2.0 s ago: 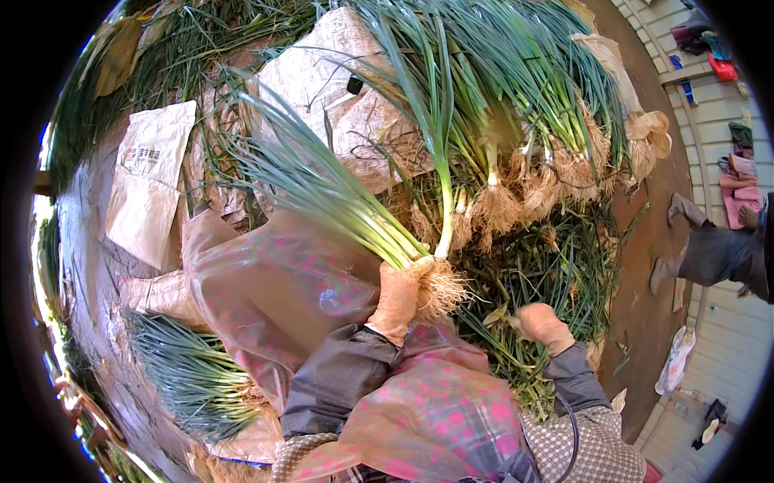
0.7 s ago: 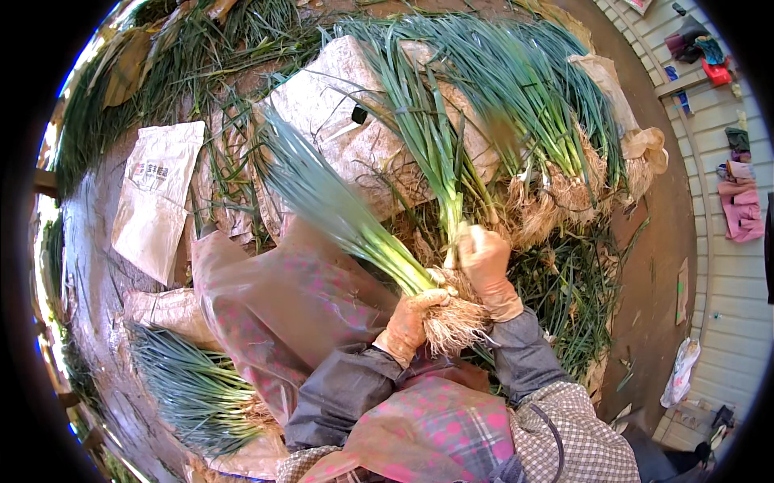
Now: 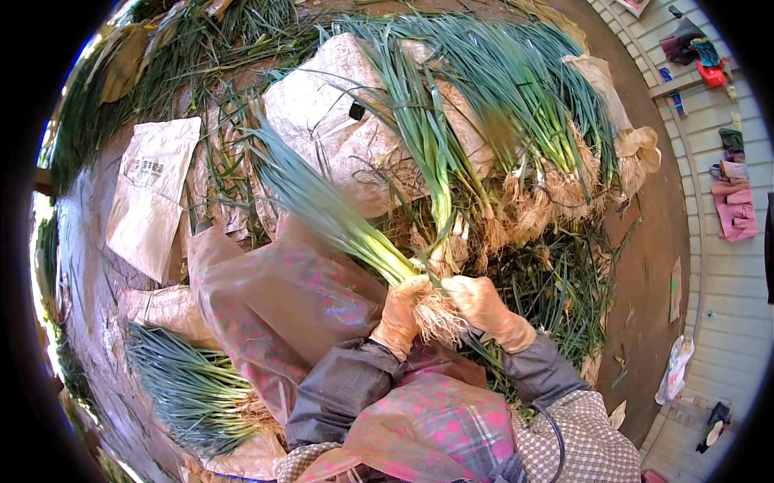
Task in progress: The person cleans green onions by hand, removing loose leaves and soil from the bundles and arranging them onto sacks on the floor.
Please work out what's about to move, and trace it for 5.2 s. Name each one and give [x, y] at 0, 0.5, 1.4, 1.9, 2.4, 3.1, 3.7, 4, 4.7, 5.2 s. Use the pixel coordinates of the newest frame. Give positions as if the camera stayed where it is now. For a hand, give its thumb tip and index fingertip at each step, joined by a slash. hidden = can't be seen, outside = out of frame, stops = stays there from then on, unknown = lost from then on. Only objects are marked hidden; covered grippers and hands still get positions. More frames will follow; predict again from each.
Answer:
left hand: [422, 281]/[428, 273] [449, 281]/[445, 269] [419, 279]/[423, 269] [446, 280]/[445, 269] [454, 283]/[455, 269] [432, 281]/[433, 271] [433, 285]/[430, 274] [429, 281]/[429, 274] [434, 285]/[434, 276] [433, 287]/[433, 275]
right hand: [448, 289]/[445, 286] [424, 205]/[444, 197] [441, 272]/[441, 266] [434, 231]/[461, 222] [445, 181]/[458, 190] [589, 238]/[562, 236] [425, 254]/[424, 243] [569, 253]/[557, 242] [437, 285]/[436, 275] [438, 265]/[435, 266]

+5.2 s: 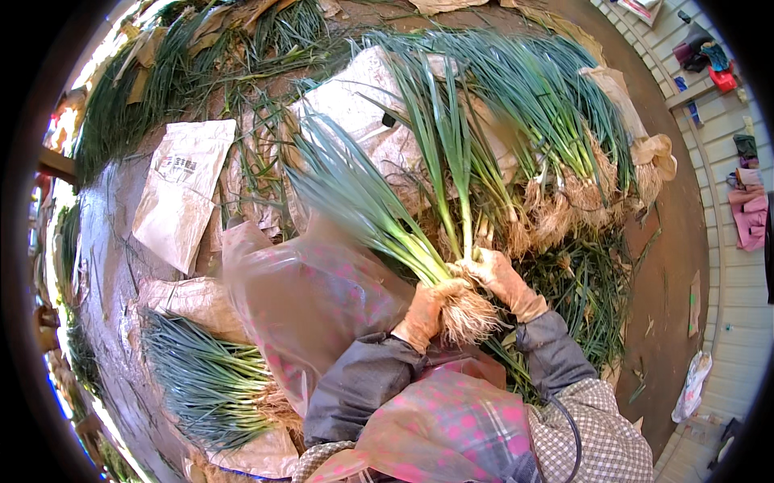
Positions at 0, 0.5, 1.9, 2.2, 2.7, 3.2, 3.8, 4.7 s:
large bunch of green onions: [389, 229] [402, 230] [398, 224] [401, 222] [389, 223] [398, 220] [384, 226] [267, 299]
left hand: [457, 283]/[457, 272] [452, 284]/[464, 267] [465, 292]/[473, 281] [472, 286]/[472, 281] [461, 298]/[461, 289] [460, 271]/[469, 270] [464, 259]/[470, 259] [290, 350]/[290, 318]
right hand: [462, 263]/[459, 265] [496, 280]/[487, 296] [547, 338]/[560, 328] [409, 201]/[421, 181] [417, 155]/[406, 159] [524, 229]/[512, 221] [483, 214]/[471, 210] [524, 311]/[527, 310]

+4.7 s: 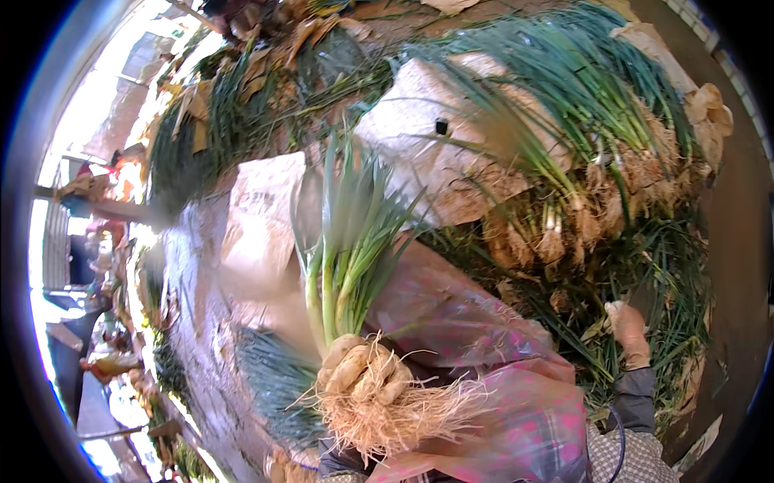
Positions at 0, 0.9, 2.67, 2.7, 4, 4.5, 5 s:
large bunch of green onions: [342, 296] [334, 367] [319, 398] [318, 396] [314, 386] stops
left hand: [359, 338]/[363, 312] [371, 432]/[373, 395] [346, 385]/[324, 394] [345, 385]/[324, 393] [351, 379]/[334, 387] stops
right hand: [609, 305]/[613, 304] [495, 283]/[479, 279] [373, 385]/[373, 369] [362, 379]/[362, 364] [233, 331]/[235, 328] [289, 343]/[292, 339] [265, 340]/[267, 340]

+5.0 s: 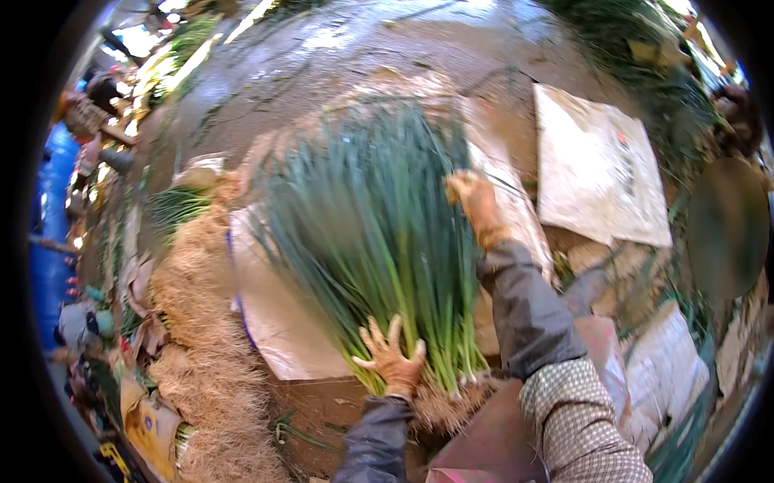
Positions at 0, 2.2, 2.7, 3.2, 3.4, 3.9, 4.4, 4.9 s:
white sack with green band and lettering: [599, 167] [642, 282] [681, 349] stops
muddy white woven sack: [663, 368] [663, 368] [663, 368] [690, 431] [708, 412] hidden hidden outside
left hand: [423, 345]/[398, 318] [594, 323]/[602, 302] [600, 457]/[636, 440] [706, 437]/[706, 436] unknown
right hand: [455, 176]/[452, 178] outside outside [631, 475]/[650, 482] outside [678, 471]/[691, 469] unknown

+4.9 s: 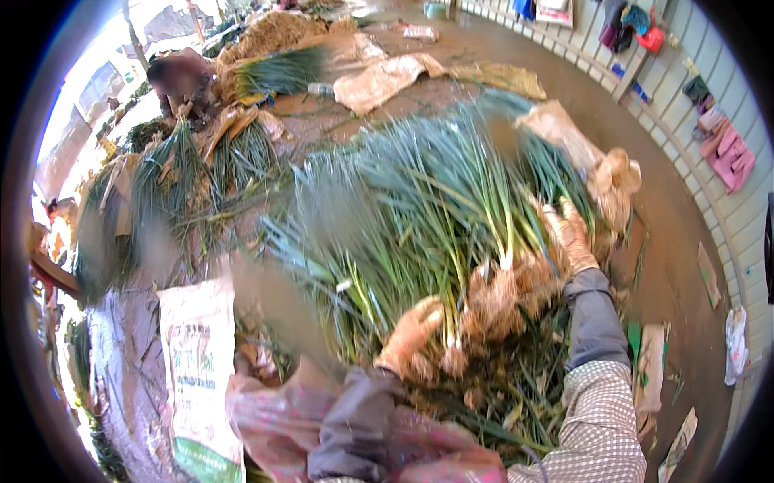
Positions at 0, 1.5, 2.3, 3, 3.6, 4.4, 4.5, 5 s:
heap of uncleaned green onions: [484, 205] [432, 242] [413, 242] [411, 249] [383, 275] stops
small bunch of green onions: hidden hidden hidden hidden hidden [376, 313] [368, 312] [365, 330]
left hand: [441, 314]/[435, 298] [372, 294]/[380, 291] [412, 284]/[412, 282] [429, 372]/[432, 363] [420, 350]/[430, 342] [409, 361]/[413, 352] [403, 356]/[408, 348] [394, 374]/[410, 374]
right hand: [545, 214]/[563, 202] [404, 306]/[433, 275] [520, 250]/[526, 248] [490, 309]/[474, 290] [428, 284]/[425, 286] [430, 311]/[440, 323] [428, 307]/[436, 318] [415, 327]/[421, 332]

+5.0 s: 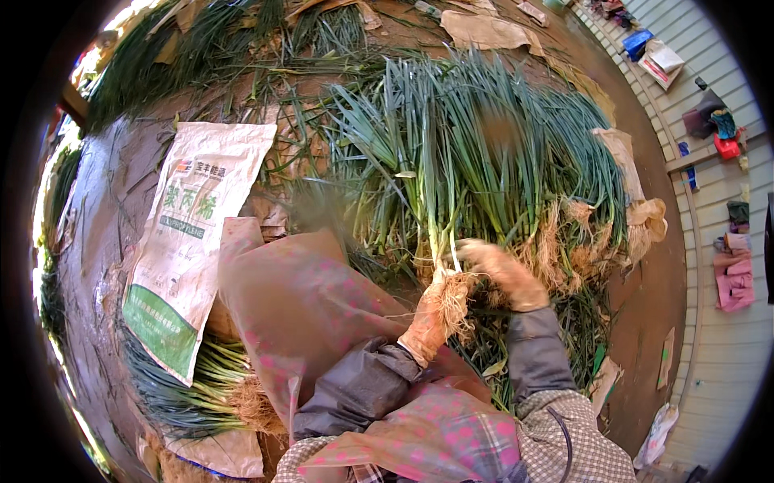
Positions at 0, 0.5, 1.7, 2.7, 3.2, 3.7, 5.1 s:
small bunch of green onions: [435, 217] [448, 221] [451, 225] [429, 223] [433, 222] [436, 223] [443, 239]
left hand: [442, 273]/[459, 279] [459, 286]/[463, 287] [439, 284]/[432, 268] [449, 285]/[453, 278] [445, 289]/[449, 290] [448, 283]/[454, 293] [451, 283]/[459, 281]
right hand: [476, 237]/[469, 248] [499, 226]/[516, 226] [440, 290]/[446, 285] [474, 257]/[484, 257] [449, 269]/[454, 269] [466, 295]/[468, 276] [504, 223]/[494, 228]

